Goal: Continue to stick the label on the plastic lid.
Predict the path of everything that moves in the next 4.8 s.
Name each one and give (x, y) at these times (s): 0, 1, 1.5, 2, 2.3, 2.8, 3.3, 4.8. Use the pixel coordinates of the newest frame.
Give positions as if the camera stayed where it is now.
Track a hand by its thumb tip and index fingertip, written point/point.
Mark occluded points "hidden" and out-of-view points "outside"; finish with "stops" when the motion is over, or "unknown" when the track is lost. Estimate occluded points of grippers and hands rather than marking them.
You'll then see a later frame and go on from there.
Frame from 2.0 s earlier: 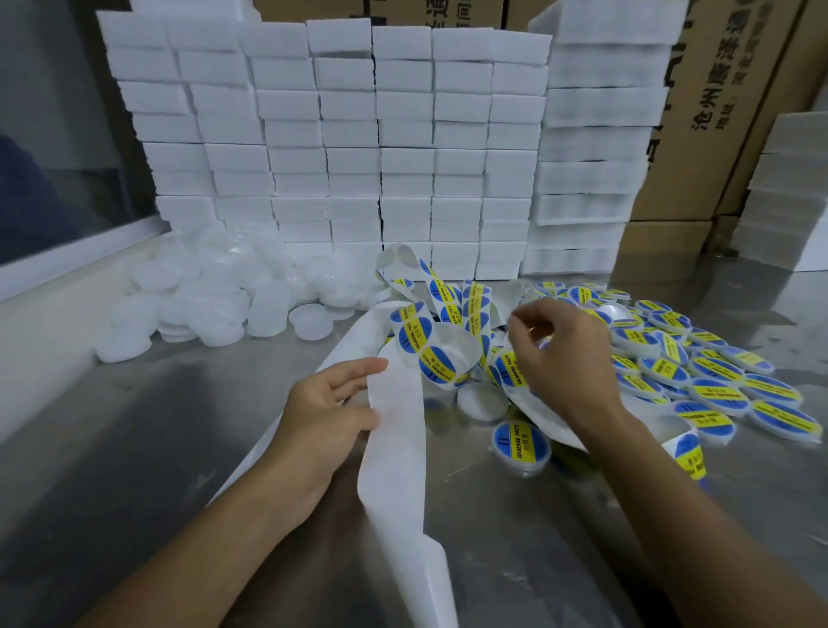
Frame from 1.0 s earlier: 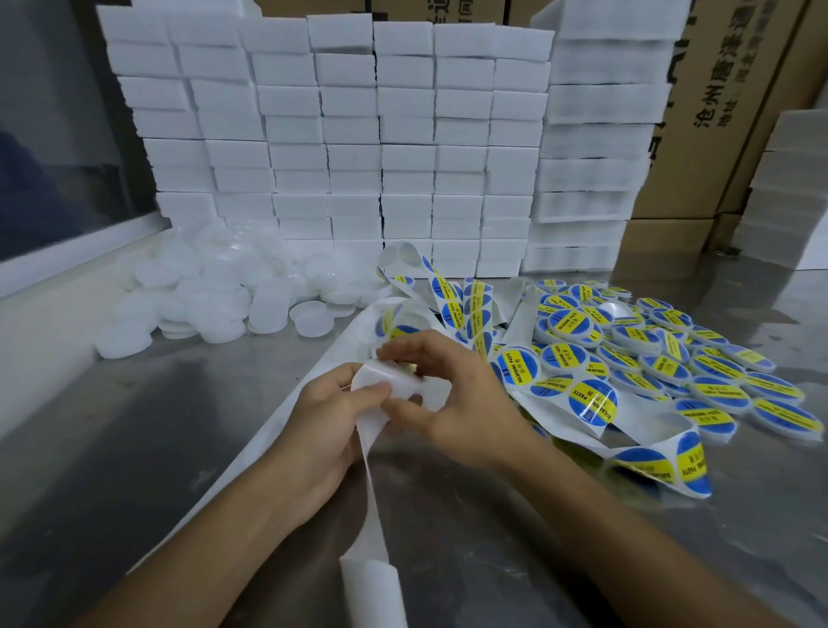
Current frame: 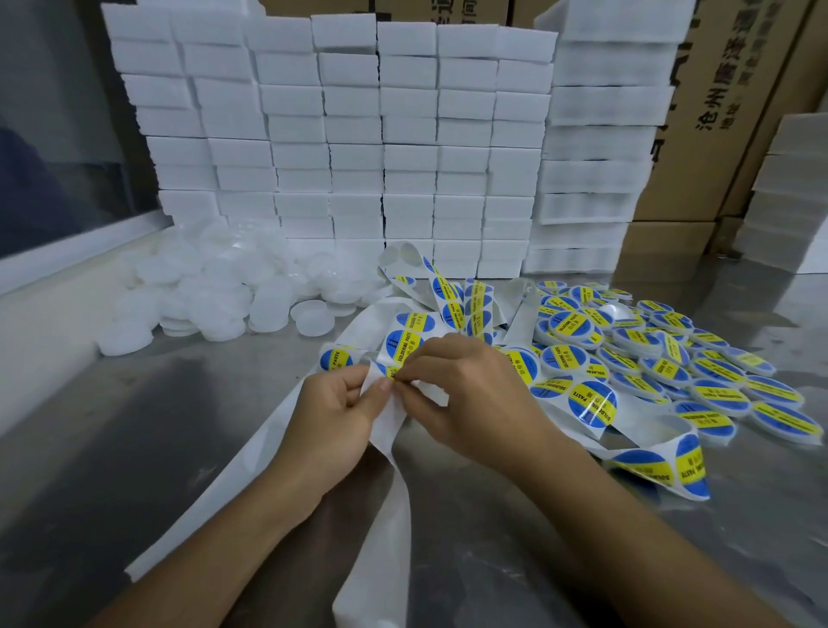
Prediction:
round translucent plastic lid: (316, 324) (316, 324) (316, 324) (319, 326) (319, 321) (342, 320) (380, 317) (396, 331)
round blue and yellow label: (391, 372) (445, 318) (436, 314) (447, 307) (433, 318) (438, 313) (453, 288) (399, 332)
left hand: (387, 377)/(392, 397) (399, 376)/(377, 375) (316, 339)/(320, 314) (313, 340)/(311, 345) (338, 323)/(300, 355) (308, 313)/(310, 333) (362, 339)/(368, 338) (378, 348)/(386, 340)
right hand: (400, 377)/(402, 382) (461, 323)/(455, 331) (453, 324)/(455, 304) (466, 315)/(465, 302) (450, 326)/(447, 324) (451, 323)/(454, 320) (450, 316)/(471, 298) (423, 332)/(424, 329)

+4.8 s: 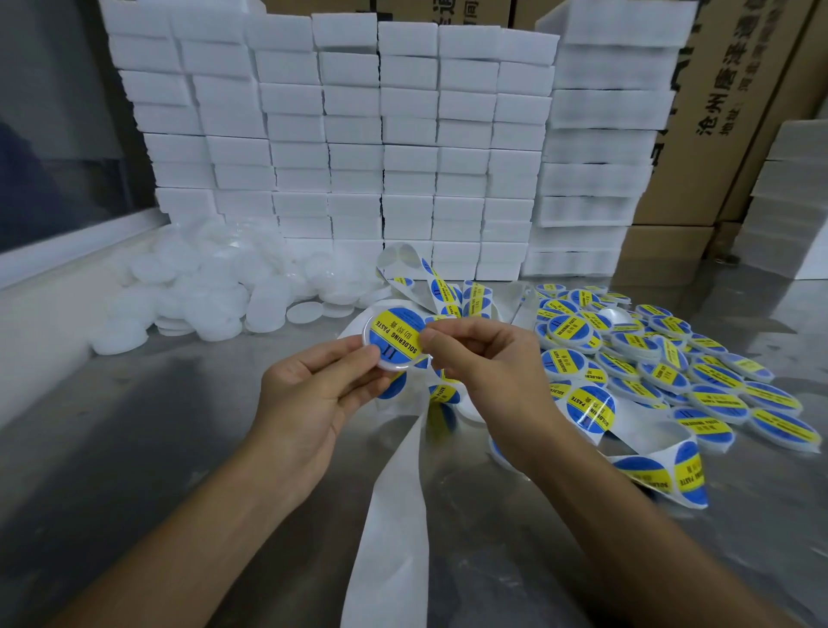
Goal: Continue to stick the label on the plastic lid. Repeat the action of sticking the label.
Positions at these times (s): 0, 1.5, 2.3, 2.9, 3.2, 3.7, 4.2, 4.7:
long white backing strip with labels: (410, 401) (410, 401) (410, 401) (410, 401) (410, 401) (410, 401) (390, 410) (390, 404)
round translucent plastic lid: (393, 337) (401, 333) (420, 355) (396, 364) (405, 366) (411, 361) (581, 339) (581, 337)
round blue and yellow label: (397, 335) (404, 333) (422, 352) (397, 364) (405, 366) (411, 361) (581, 339) (581, 336)
round blue and yellow label: hidden hidden hidden hidden hidden hidden (427, 401) (425, 363)
left hand: (376, 351)/(384, 343) (390, 361)/(391, 314) (401, 378)/(410, 337) (365, 360)/(383, 342) (375, 362)/(391, 345) (381, 354)/(386, 344) (391, 423)/(399, 374) (370, 419)/(385, 362)
right hand: (421, 335)/(422, 332) (399, 351)/(415, 310) (403, 344)/(433, 346) (403, 362)/(408, 339) (420, 346)/(415, 340) (387, 381)/(407, 327) (560, 341)/(573, 347) (414, 375)/(420, 387)

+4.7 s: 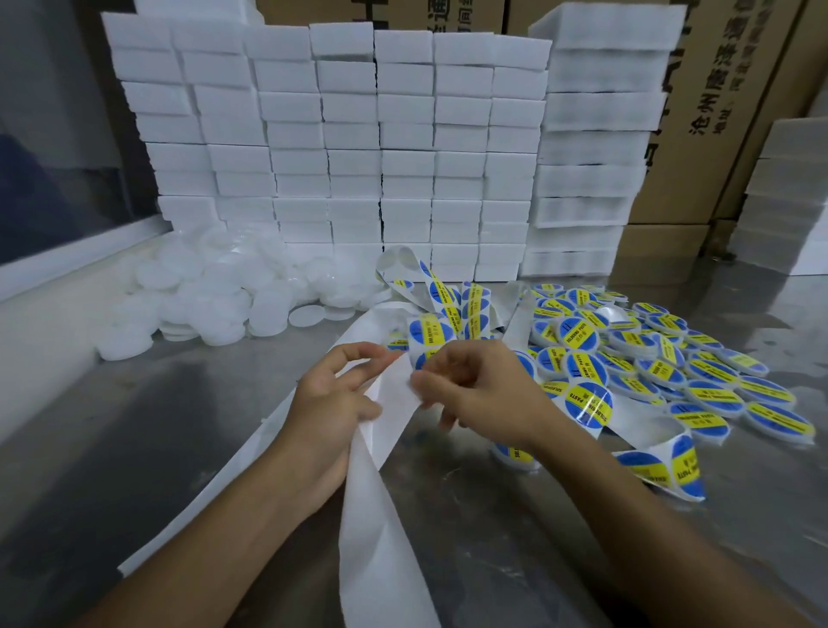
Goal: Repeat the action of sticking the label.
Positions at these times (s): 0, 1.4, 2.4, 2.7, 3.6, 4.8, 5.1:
long white backing strip with labels: (392, 401) (384, 405) (392, 394) (406, 404) (448, 417) stops
round translucent plastic lid: (307, 316) (307, 316) (307, 316) (307, 316) hidden (410, 338) (408, 348)
round blue and yellow label: (426, 363) (390, 360) (452, 322) (454, 316) (455, 312) (435, 289) (427, 300)
left hand: (373, 418)/(386, 362) (395, 365)/(399, 365) (385, 379)/(385, 362) (387, 357)/(403, 376) (323, 336)/(314, 322) (386, 334)/(393, 335) (393, 359)/(388, 348)
right hand: (415, 375)/(421, 386) (400, 382)/(398, 372) (469, 334)/(479, 341) (472, 320)/(469, 315) (471, 320)/(476, 296) (426, 338)/(448, 301) (421, 346)/(438, 313)

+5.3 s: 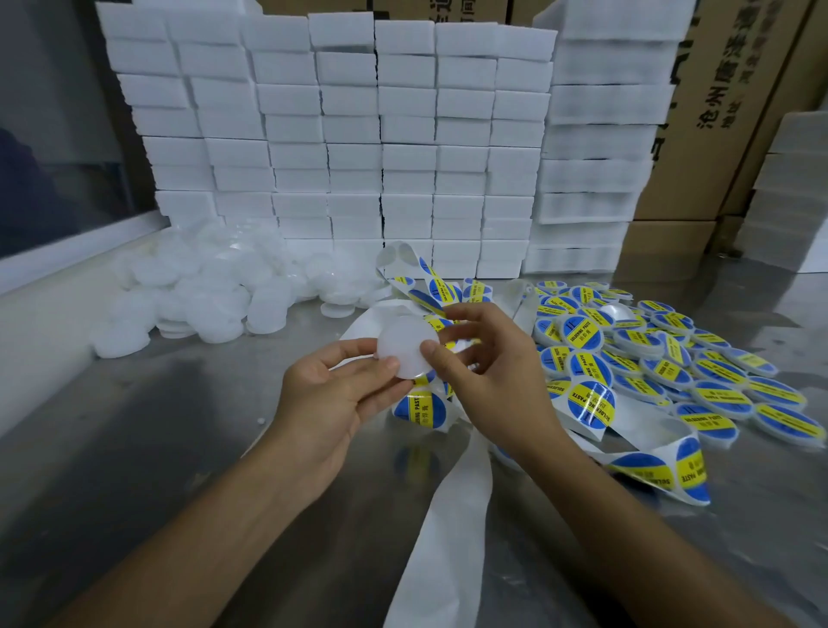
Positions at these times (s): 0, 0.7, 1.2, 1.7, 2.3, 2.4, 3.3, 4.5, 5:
round translucent plastic lid: (406, 347) (400, 338) (405, 343) (405, 344) (410, 347) (414, 348) (427, 353) (429, 358) (424, 348)
round blue and yellow label: (426, 300) (411, 335) (408, 342) (407, 344) (412, 348) (414, 348) (429, 353) (429, 358) (426, 345)
left hand: (394, 362)/(388, 348) (385, 352)/(375, 342) (390, 358)/(382, 347) (391, 358)/(383, 347) (399, 362)/(385, 352) (404, 365)/(389, 352) (414, 371)/(412, 336) (399, 358)/(408, 339) (397, 356)/(410, 342)
right hand: (425, 340)/(438, 315) (435, 332)/(433, 327) (431, 336)/(430, 332) (431, 338)/(427, 336) (430, 340)/(430, 341) (428, 340)/(432, 341) (426, 328)/(441, 338) (440, 323)/(445, 351) (411, 356)/(433, 323)

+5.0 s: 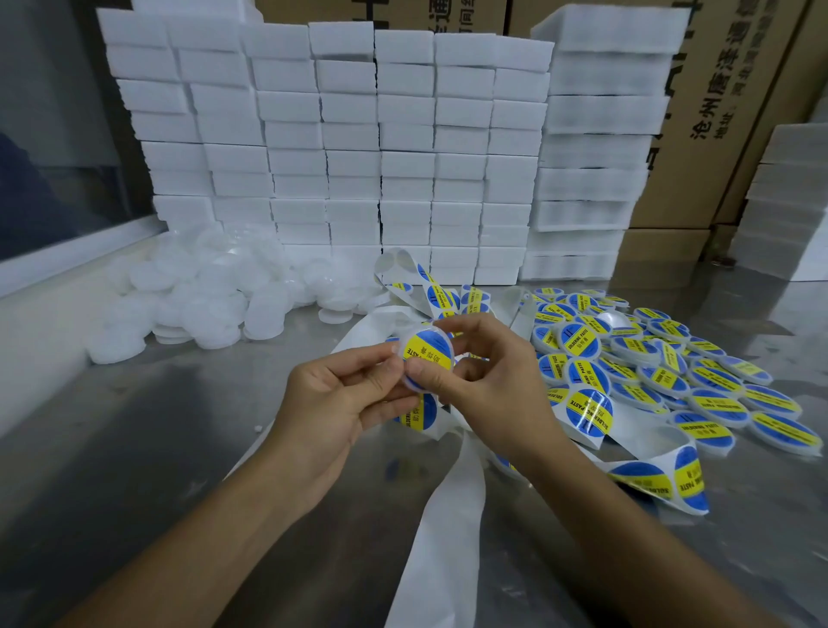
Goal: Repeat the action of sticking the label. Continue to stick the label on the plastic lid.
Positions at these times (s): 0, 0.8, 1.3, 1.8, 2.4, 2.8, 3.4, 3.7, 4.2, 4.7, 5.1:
long white backing strip with labels: (448, 425) (448, 425) (442, 421) (423, 410) (431, 398) (443, 370) (411, 394) (407, 402) (410, 413) (408, 400) (368, 395)
round translucent plastic lid: (424, 357) (490, 321) (576, 354) (585, 363) stops
round blue and yellow label: (427, 355) (494, 319) (576, 353) (585, 361) stops
round blue and yellow label: (417, 410) (417, 410) (419, 404) (395, 379) (401, 369) (406, 359) (414, 345) (410, 347) (399, 362) (436, 346) (452, 316)
left hand: (396, 364)/(409, 350) (404, 372)/(394, 365) (413, 411)/(388, 384) (362, 380)/(378, 367) (386, 348)/(393, 368) (396, 377)/(426, 350) (398, 408)/(418, 388) (399, 372)/(416, 370) (395, 372)/(402, 396) (395, 378)/(402, 402) (343, 337)/(327, 348)
right hand: (411, 364)/(432, 331) (475, 330)/(494, 301) (555, 348)/(571, 338) (436, 410)/(438, 416) (437, 368)/(439, 381) (434, 393)/(402, 393) (434, 345)/(437, 313) (416, 386)/(411, 317) (408, 376)/(405, 377) (459, 349)/(460, 365) (472, 323)/(465, 325)

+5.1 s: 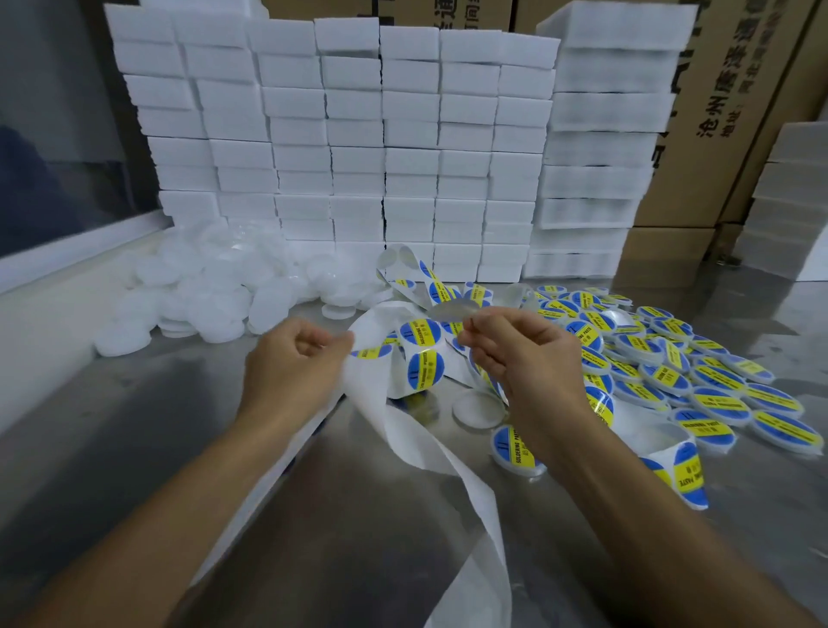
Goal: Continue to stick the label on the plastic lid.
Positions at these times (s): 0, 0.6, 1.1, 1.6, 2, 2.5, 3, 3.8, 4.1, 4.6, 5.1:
long white backing strip with labels: (370, 388) (386, 422) stops
round translucent plastic lid: hidden hidden (243, 344) (359, 325) (401, 353) (413, 347) (392, 339) (405, 348) (407, 350) (418, 353) (417, 343)
round blue and yellow label: (454, 311) (432, 308) (431, 312) (449, 286) (432, 283) (445, 283) (437, 322) (410, 350) (410, 351) (419, 355) (420, 341)
left hand: (346, 331)/(330, 342) (233, 346)/(231, 349) (252, 342)/(243, 342) (387, 338)/(357, 298) (424, 378)/(400, 323) (390, 361)/(390, 341) (372, 355)/(366, 346) (386, 362)/(380, 352) (392, 364)/(383, 352) (403, 371)/(391, 355) (400, 363)/(405, 330)
right hand: (475, 319)/(467, 320) (454, 326)/(455, 299) (447, 325)/(452, 324) (433, 331)/(460, 298) (418, 353)/(446, 302) (429, 346)/(458, 302) (456, 329)/(453, 338) (430, 349)/(431, 355) (430, 351)/(429, 354) (423, 348)/(437, 364) (406, 351)/(442, 299)

